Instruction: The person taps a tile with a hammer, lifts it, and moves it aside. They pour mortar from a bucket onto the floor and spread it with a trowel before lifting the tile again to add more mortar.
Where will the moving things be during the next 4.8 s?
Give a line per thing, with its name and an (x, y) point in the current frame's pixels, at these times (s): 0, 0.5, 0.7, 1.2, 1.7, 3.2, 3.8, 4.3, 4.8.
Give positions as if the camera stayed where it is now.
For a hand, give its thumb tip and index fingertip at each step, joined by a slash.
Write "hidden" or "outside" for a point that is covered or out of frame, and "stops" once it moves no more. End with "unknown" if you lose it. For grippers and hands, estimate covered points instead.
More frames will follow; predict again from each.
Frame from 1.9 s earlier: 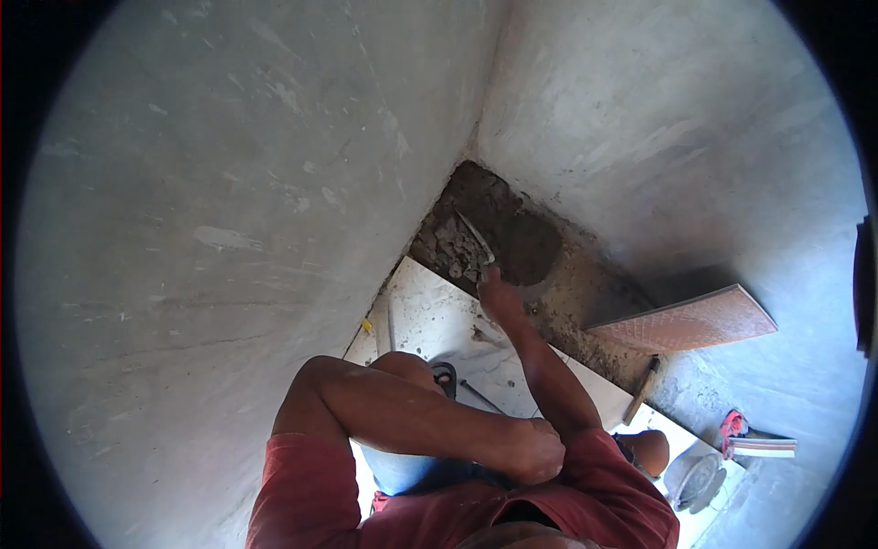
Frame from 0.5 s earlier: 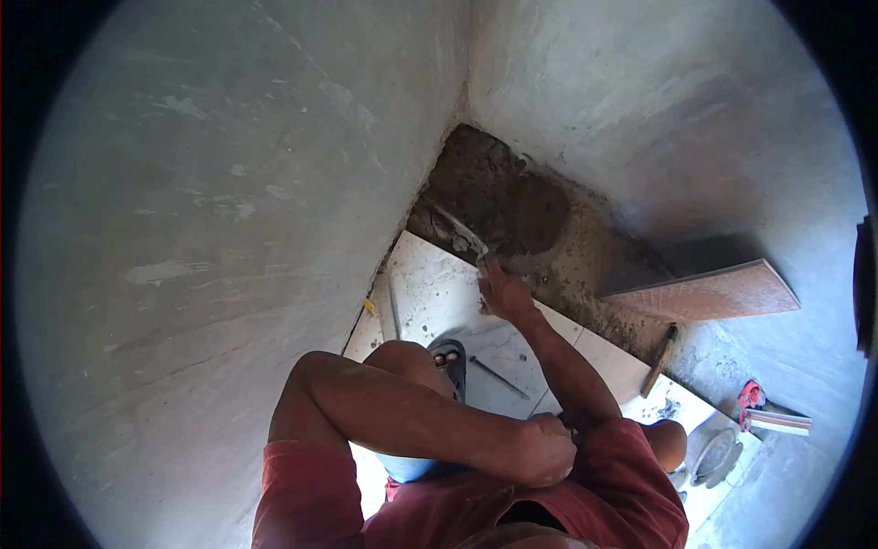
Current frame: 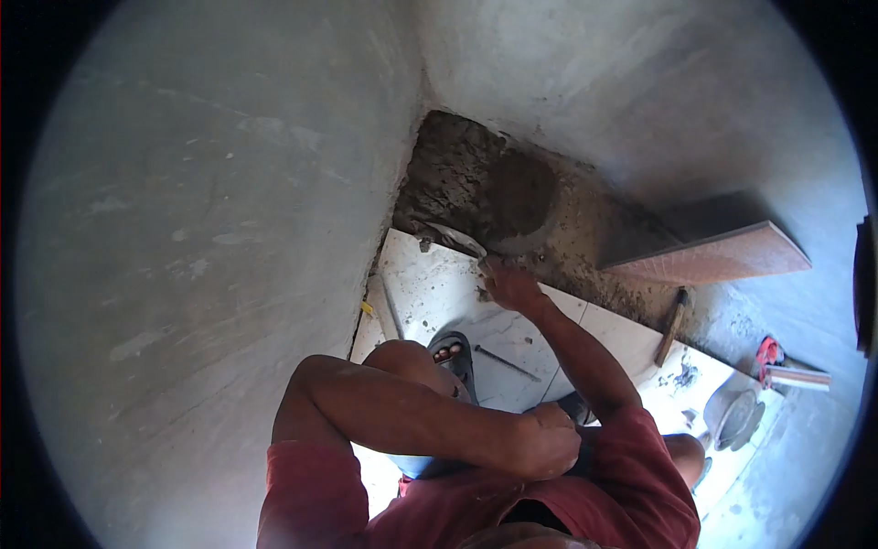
metal trowel with wooden handle: (466, 244) (490, 237) (552, 201) (559, 238) (521, 228) (569, 219) (486, 211) (560, 229) (557, 232)
left hand: (547, 466)/(539, 460) (552, 475)/(545, 467) (561, 466)/(552, 459) (563, 464)/(555, 458) (560, 467)/(553, 459) (560, 459)/(552, 453) (564, 463)/(557, 457) (562, 459)/(565, 449) (562, 458)/(568, 446)
right hand: (489, 276)/(492, 256) (511, 279)/(518, 259) (563, 245)/(568, 225) (589, 279)/(593, 260) (549, 268)/(552, 253) (588, 255)/(586, 233) (500, 235)/(499, 238) (550, 253)/(546, 255) (551, 249)/(541, 254)

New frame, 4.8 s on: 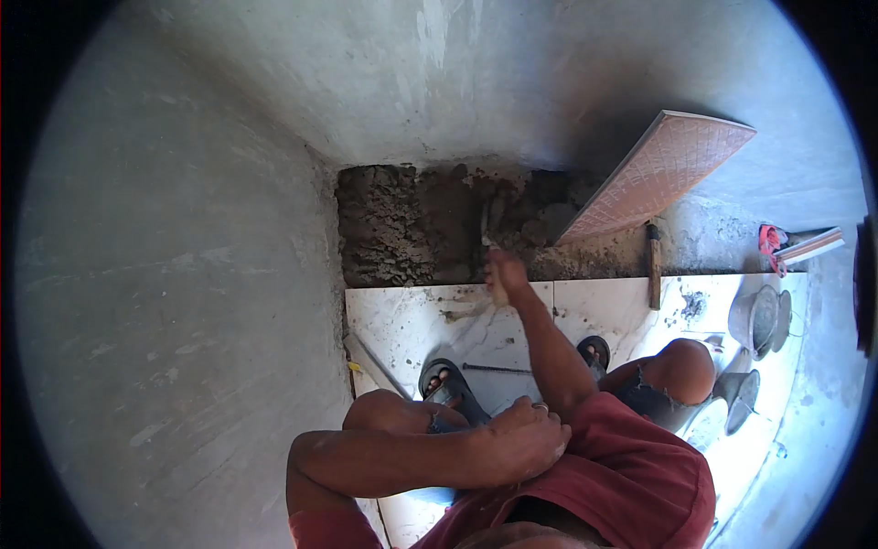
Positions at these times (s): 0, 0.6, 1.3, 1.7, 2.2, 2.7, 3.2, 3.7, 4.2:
metal trowel with wooden handle: (487, 231) (454, 242) (475, 239) (449, 224) (539, 213) (514, 213) (428, 214) (393, 230) (394, 199)
left hand: (543, 448)/(548, 433) (537, 448)/(541, 435) (533, 457)/(538, 443) (535, 459)/(533, 449) (518, 452)/(528, 436) (526, 455)/(538, 440) (503, 452)/(513, 439) (521, 445)/(526, 435) (516, 436)/(513, 428)
right hand: (486, 249)/(483, 257) (457, 263)/(459, 272) (475, 261)/(476, 267) (451, 244)/(450, 246) (524, 222)/(515, 230) (503, 232)/(502, 238) (413, 233)/(420, 232) (398, 245)/(406, 246) (409, 201)/(399, 212)

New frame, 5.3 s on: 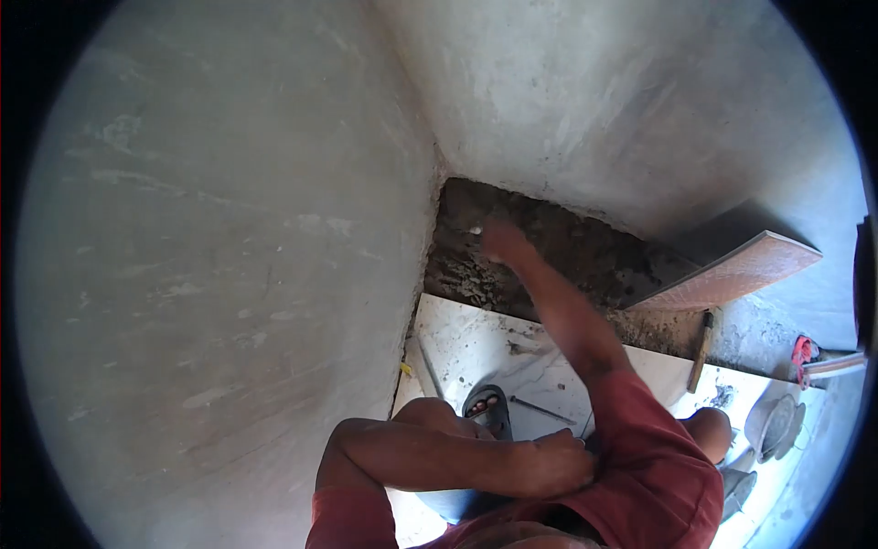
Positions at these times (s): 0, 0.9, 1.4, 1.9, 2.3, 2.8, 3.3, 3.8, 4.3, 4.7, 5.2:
metal trowel with wooden handle: (475, 229) (457, 295) (481, 288) (479, 291) (465, 292) (466, 285) (474, 288) (495, 290) (566, 310) (561, 309) (591, 303)
left hand: (568, 479)/(578, 469) (571, 483)/(563, 477) (570, 484)/(560, 479) (570, 485)/(566, 479) (562, 485)/(564, 480) (566, 487)/(565, 479) (569, 486)/(565, 479) (571, 487)/(564, 482) (564, 490)/(557, 486) (575, 492)/(566, 487) (576, 501)/(569, 493)
right hand: (487, 241)/(486, 232) (483, 299)/(494, 303) (504, 293)/(509, 282) (497, 285)/(501, 276) (483, 285)/(489, 276) (485, 278)/(492, 271) (494, 281)/(494, 272) (525, 289)/(521, 279) (591, 314)/(586, 309) (586, 319)/(584, 308) (616, 323)/(616, 310)

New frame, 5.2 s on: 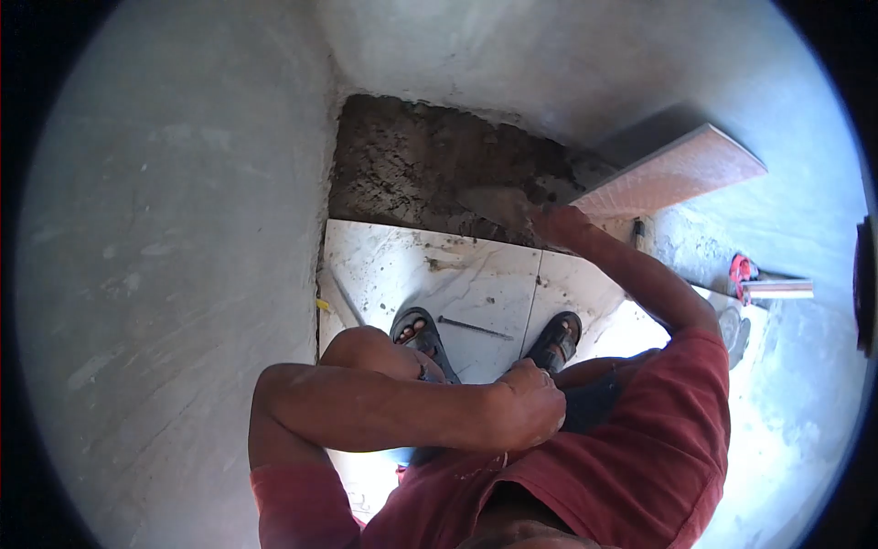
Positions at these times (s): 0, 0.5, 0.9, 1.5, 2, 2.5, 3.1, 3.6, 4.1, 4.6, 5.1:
metal trowel with wooden handle: (512, 209) (581, 267) (661, 323) (748, 348) (785, 398) outside (619, 543) (752, 425) (768, 345) (759, 353) hidden
grey bucket with wire handle: (727, 329) (727, 329) (727, 329) (736, 335) (739, 372) (680, 506) (592, 478) (636, 461) stops
left hand: (535, 422)/(525, 414) (544, 409)/(540, 396) (568, 340)/(552, 328) (532, 277)/(523, 268) (519, 261)/(514, 254) (524, 263)/(523, 260) (574, 275)/(568, 266) (847, 241)/(853, 227) unknown
right hand: (542, 227)/(541, 214) (589, 298)/(593, 297) (640, 334)/(640, 337) (734, 341)/(735, 348) (775, 396)/(770, 400) (686, 543)/outside (620, 525)/(610, 535) (743, 413)/(741, 410) (760, 334)/(758, 334) (758, 334)/(755, 337) unknown

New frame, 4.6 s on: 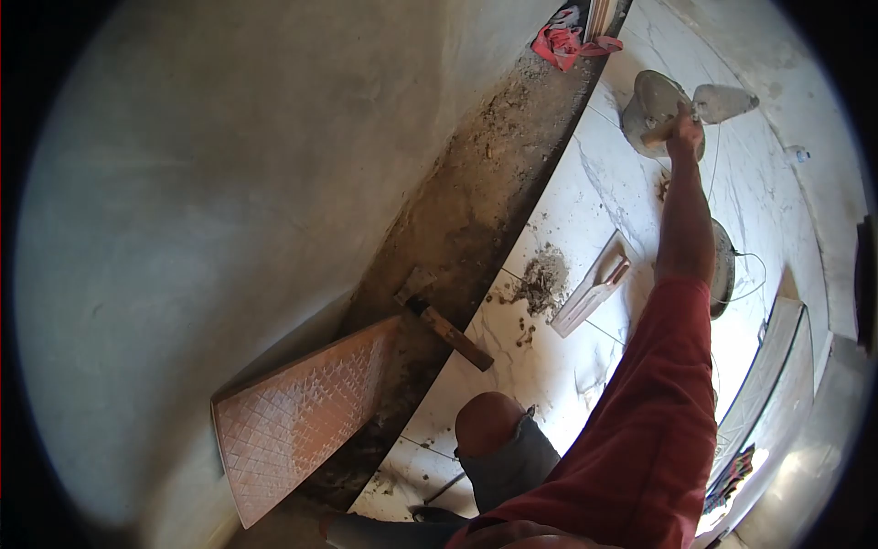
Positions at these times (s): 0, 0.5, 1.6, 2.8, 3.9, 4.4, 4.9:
metal trowel with wooden handle: (707, 107) hidden (667, 290) (590, 416) (567, 420) (610, 369) (567, 385)
grey bucket full of wet mortar: (656, 114) hidden (566, 348) stops

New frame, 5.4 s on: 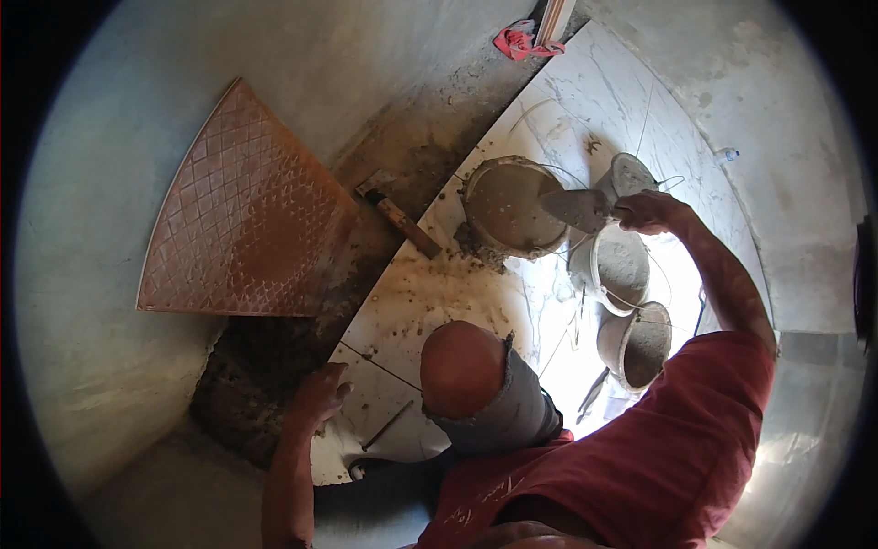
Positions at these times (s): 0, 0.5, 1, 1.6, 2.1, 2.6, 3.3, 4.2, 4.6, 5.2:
metal trowel with wooden handle: (591, 211) (532, 241) (524, 244) (525, 236) (524, 236) (524, 236) (524, 236) (524, 236) (524, 236) (520, 227)
large tile with terracotta back: (247, 217) (247, 217) (247, 217) (247, 217) (255, 217) (388, 55) (432, 66) (413, 69) stops
right hand: (621, 221)/(616, 210) (540, 240)/(556, 255) (533, 242)/(542, 258) (492, 212)/(493, 195) (287, 139)/(297, 132) (465, 4)/(458, 17) (480, 26)/(477, 34) (592, 187)/(585, 192) (567, 187)/(583, 164) (548, 223)/(542, 215)

